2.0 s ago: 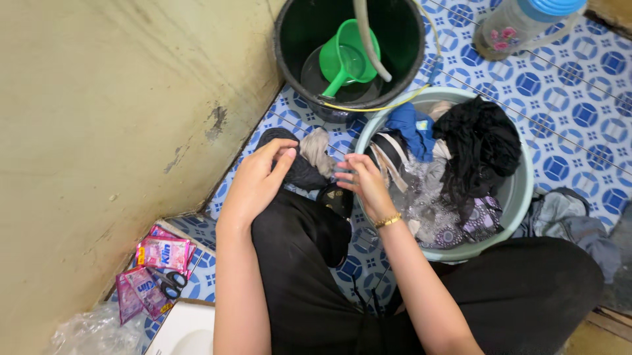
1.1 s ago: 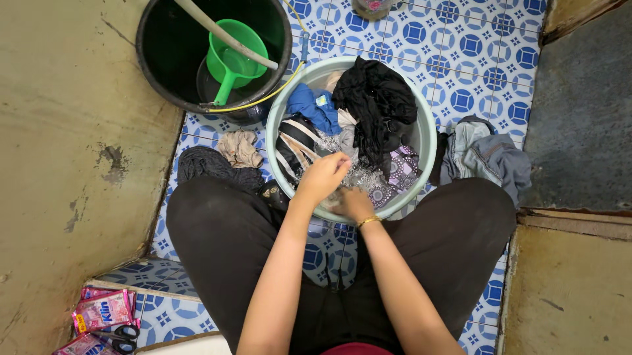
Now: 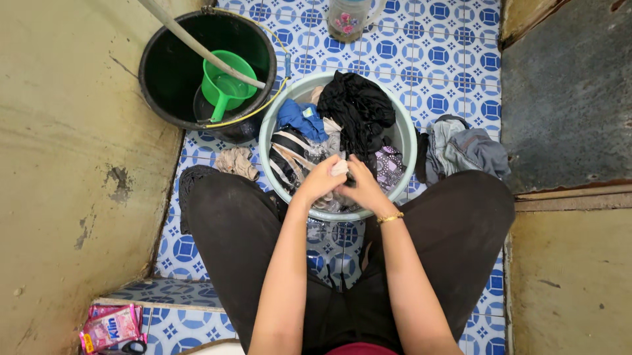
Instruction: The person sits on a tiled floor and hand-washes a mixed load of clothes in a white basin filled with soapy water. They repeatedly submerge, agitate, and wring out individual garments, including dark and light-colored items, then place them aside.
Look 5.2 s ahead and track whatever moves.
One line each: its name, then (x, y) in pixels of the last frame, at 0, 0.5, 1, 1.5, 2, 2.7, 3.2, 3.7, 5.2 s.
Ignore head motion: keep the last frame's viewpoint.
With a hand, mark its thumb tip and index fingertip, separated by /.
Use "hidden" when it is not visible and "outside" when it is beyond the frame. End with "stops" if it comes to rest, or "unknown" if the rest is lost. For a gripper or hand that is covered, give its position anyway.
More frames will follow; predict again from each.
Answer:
small cream-colored garment: (340, 171) (338, 158) (339, 166) (330, 188) (332, 182) (324, 173) (325, 175) (324, 173) (334, 168)
left hand: (346, 176)/(343, 169) (335, 154)/(330, 151) (315, 158)/(316, 158) (321, 174)/(324, 174) (325, 166)/(333, 169) (321, 160)/(330, 165) (316, 174)/(317, 176) (322, 161)/(330, 167) (329, 159)/(325, 160)
right hand: (341, 188)/(347, 162) (340, 181)/(348, 168) (357, 157)/(360, 150) (333, 170)/(332, 173) (336, 161)/(341, 170) (310, 168)/(318, 166) (325, 183)/(329, 179) (312, 170)/(318, 173) (331, 178)/(337, 175)

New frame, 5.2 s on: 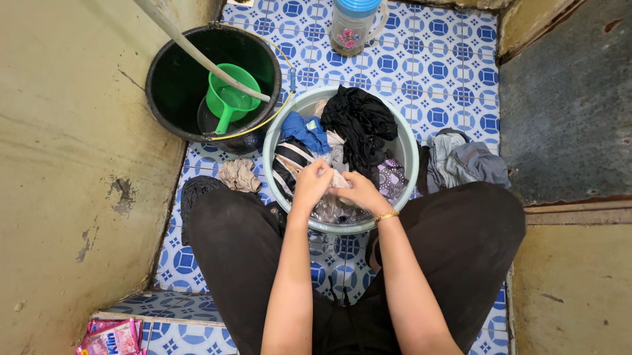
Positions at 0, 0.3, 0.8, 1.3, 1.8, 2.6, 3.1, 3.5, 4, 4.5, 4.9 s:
small cream-colored garment: (337, 181) (340, 175) (331, 194) (324, 188) (335, 190) (327, 185) (327, 192) (327, 190) (343, 178) (352, 159) (347, 166)
left hand: (332, 172)/(328, 173) (333, 181)/(321, 178) (325, 188)/(315, 186) (319, 177)/(327, 182) (322, 180)/(321, 182) (327, 170)/(336, 177) (318, 186)/(315, 189) (322, 177)/(330, 184) (340, 159)/(342, 163) (347, 178)/(343, 164) (342, 167)/(343, 161)
right hand: (333, 191)/(339, 188) (348, 166)/(348, 169) (331, 200)/(336, 188) (314, 185)/(326, 186) (338, 181)/(346, 174) (319, 172)/(324, 174) (328, 203)/(333, 190) (318, 183)/(327, 191) (350, 162)/(353, 157) (352, 161)/(357, 151) (338, 188)/(341, 160)

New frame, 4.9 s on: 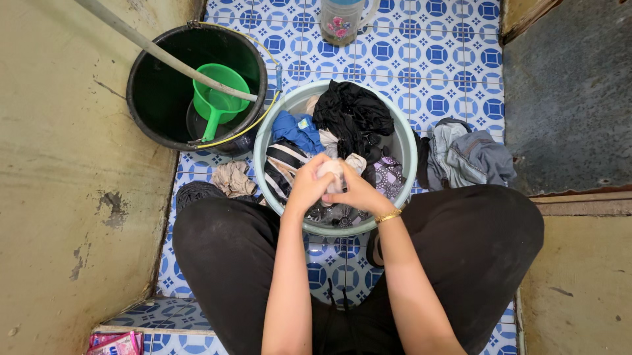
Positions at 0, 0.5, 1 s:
small cream-colored garment: (335, 173) (346, 171) (329, 190)
left hand: (330, 174)/(331, 168) (319, 178)/(312, 175) (312, 196)/(303, 185)
right hand: (326, 198)/(329, 166) (357, 151)/(353, 147) (326, 216)/(320, 195)

